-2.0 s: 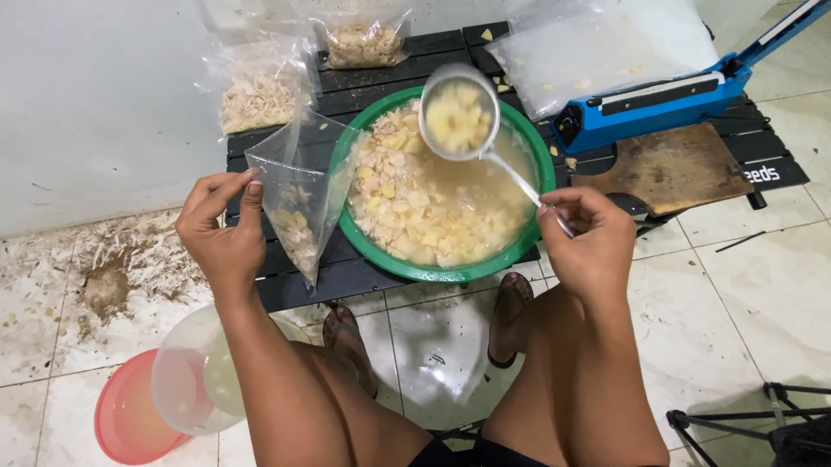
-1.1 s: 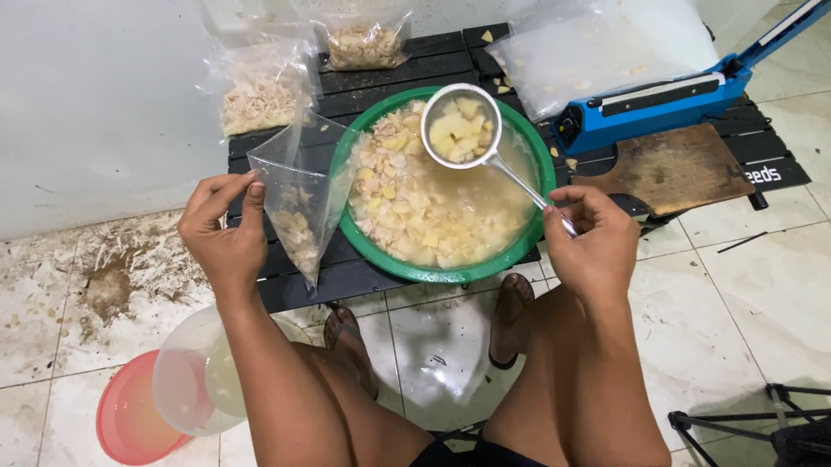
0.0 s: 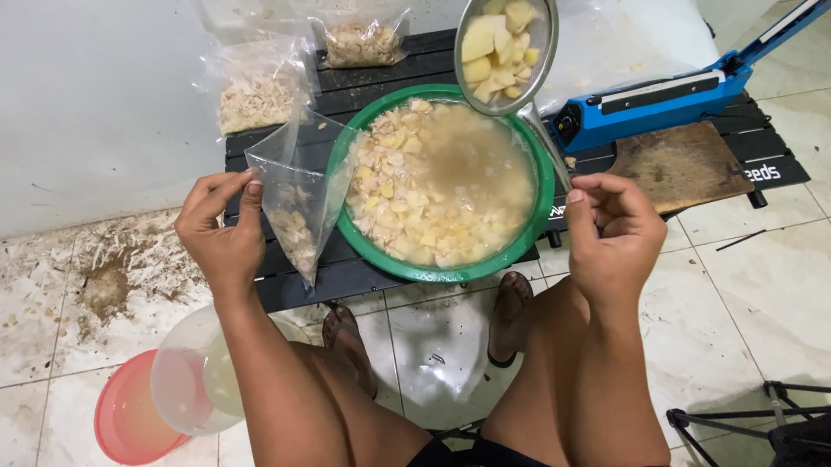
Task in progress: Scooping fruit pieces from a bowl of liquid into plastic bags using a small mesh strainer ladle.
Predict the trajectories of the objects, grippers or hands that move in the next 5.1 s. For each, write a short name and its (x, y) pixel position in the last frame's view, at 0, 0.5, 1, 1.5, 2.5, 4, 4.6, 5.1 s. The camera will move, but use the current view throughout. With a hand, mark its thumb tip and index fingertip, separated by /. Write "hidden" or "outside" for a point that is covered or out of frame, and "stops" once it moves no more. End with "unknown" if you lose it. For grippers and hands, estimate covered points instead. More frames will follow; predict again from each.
small metal mesh strainer ladle: (506, 58) (495, 72) (493, 78) (465, 124) (476, 92) (506, 67) (483, 108) (479, 103)
right hand: (578, 194)/(579, 179) (566, 199)/(564, 183) (566, 197)/(562, 185) (555, 207)/(557, 190) (560, 199)/(560, 183) (565, 197)/(562, 178) (563, 205)/(564, 181) (559, 207)/(559, 184)

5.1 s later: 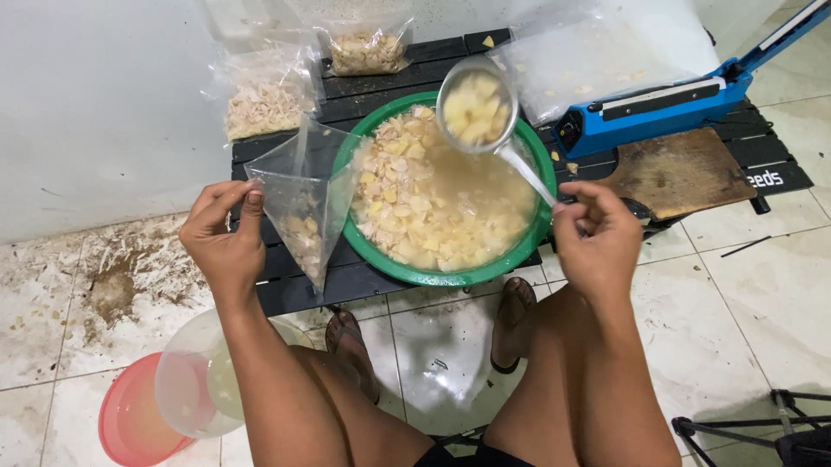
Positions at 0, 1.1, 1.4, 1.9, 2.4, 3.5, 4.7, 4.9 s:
small metal mesh strainer ladle: (480, 110) (491, 94) (502, 75) (479, 99) (467, 130) (481, 95) (290, 184) (282, 206)
open clear plastic bag partly filled with fruit: (304, 201) (305, 201) (305, 201) (306, 202) (306, 202) (304, 202) (282, 217) (274, 219)
left hand: (257, 182)/(256, 182) (259, 182)/(256, 182) (261, 183)/(257, 182) (261, 185)/(256, 184) (262, 184)/(256, 182) (258, 185)/(254, 183) (244, 195)/(240, 186) (243, 197)/(230, 176)
right hand: (559, 212)/(559, 189) (564, 210)/(558, 188) (573, 203)/(573, 180) (558, 209)/(553, 187) (552, 214)/(555, 186) (560, 206)/(553, 188) (401, 141)/(392, 148) (375, 154)/(380, 166)

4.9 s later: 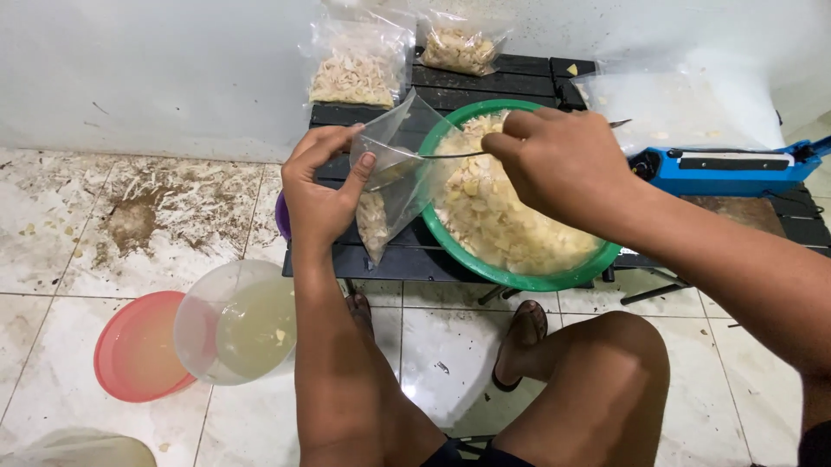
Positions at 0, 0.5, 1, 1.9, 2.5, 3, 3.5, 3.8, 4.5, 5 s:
small metal mesh strainer ladle: (396, 169) (385, 180) (400, 181) (405, 188) (442, 157) (483, 119) (550, 119) (523, 127) (558, 168) (548, 178)
open clear plastic bag partly filled with fruit: (391, 178) (387, 183) (384, 199) (397, 200) (404, 192) (397, 189) (403, 188) stops
left hand: (371, 150)/(363, 127) (365, 139)/(368, 132) (384, 140)/(391, 138) (408, 145)/(414, 145) (401, 145)/(405, 133) (373, 142)/(374, 132) stops
right hand: (504, 140)/(500, 153) (499, 164)/(479, 167) (519, 196)/(494, 191) (511, 222)/(490, 222) (588, 220)/(552, 198) (637, 204)/(611, 175) (653, 189)/(638, 168) (625, 175)/(606, 167) (685, 209)/(656, 194) (660, 214)/(639, 202)

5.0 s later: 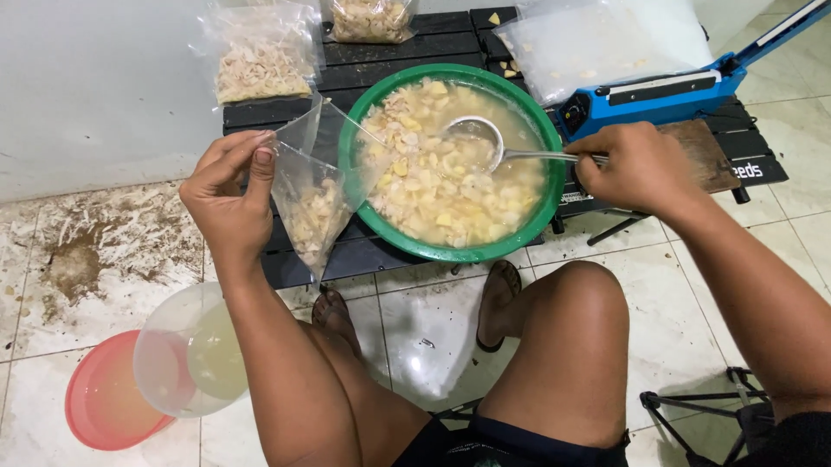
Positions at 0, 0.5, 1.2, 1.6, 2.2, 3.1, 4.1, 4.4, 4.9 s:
small metal mesh strainer ladle: (474, 145) (464, 145) (454, 166) (451, 164) (458, 159) (468, 160) (450, 177) (463, 163) (458, 158)
right hand: (587, 162)/(568, 152) (569, 173)/(552, 163) (570, 187)/(552, 182) (566, 197)/(549, 190) (572, 188)/(552, 179) (585, 180)/(558, 177) (576, 191)/(553, 186) (587, 186)/(564, 179) (573, 184)/(551, 175)

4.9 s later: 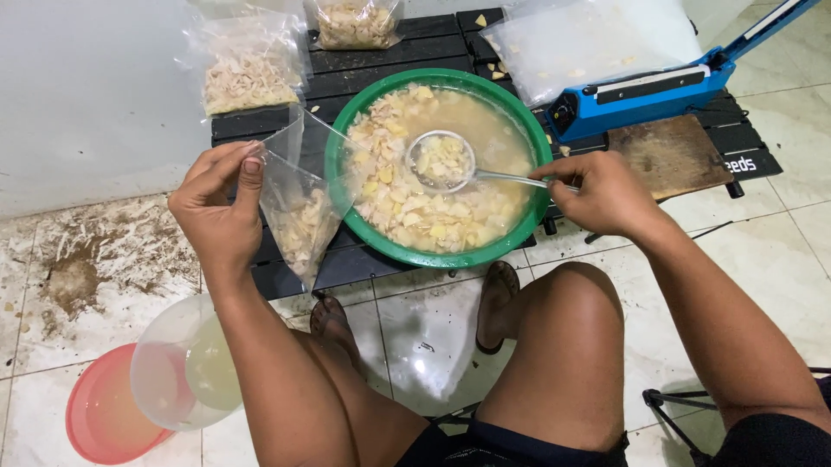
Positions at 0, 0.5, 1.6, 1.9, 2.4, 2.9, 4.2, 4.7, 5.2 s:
small metal mesh strainer ladle: (444, 162) (444, 158) (460, 85) (460, 73) (465, 49) (460, 69) (452, 114) (458, 70) (440, 124)
right hand: (560, 185)/(538, 177) (562, 180)/(541, 173) (591, 130)/(576, 111) (585, 133)/(576, 116) (579, 135)/(576, 113) (564, 161)/(556, 136) (542, 187)/(535, 169) (548, 176)/(540, 155) (533, 193)/(523, 176)

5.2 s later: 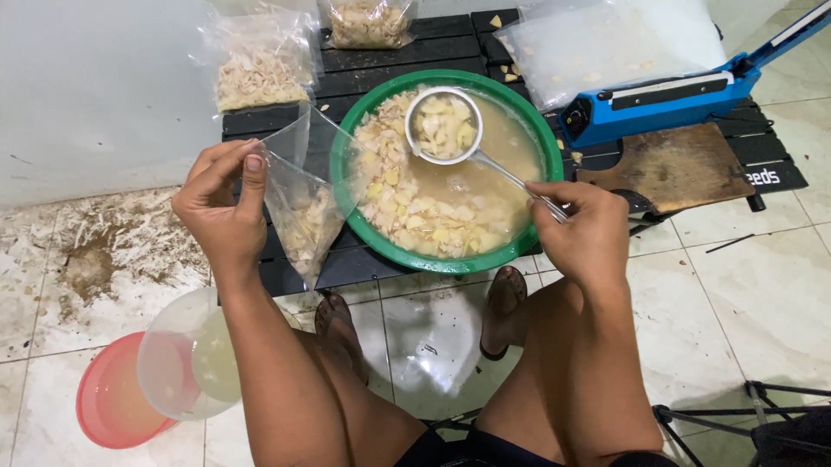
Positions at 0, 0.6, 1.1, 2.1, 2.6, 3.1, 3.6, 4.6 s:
small metal mesh strainer ladle: (447, 128) (466, 73) (460, 108) (482, 63) (482, 59) (462, 106) (471, 97) (490, 44)
right hand: (540, 203)/(530, 185) (557, 185)/(551, 165) (548, 192)/(539, 175) (566, 183)/(559, 161) (561, 183)/(557, 161) (547, 192)/(542, 175) (554, 191)/(550, 172) (566, 175)/(566, 155)

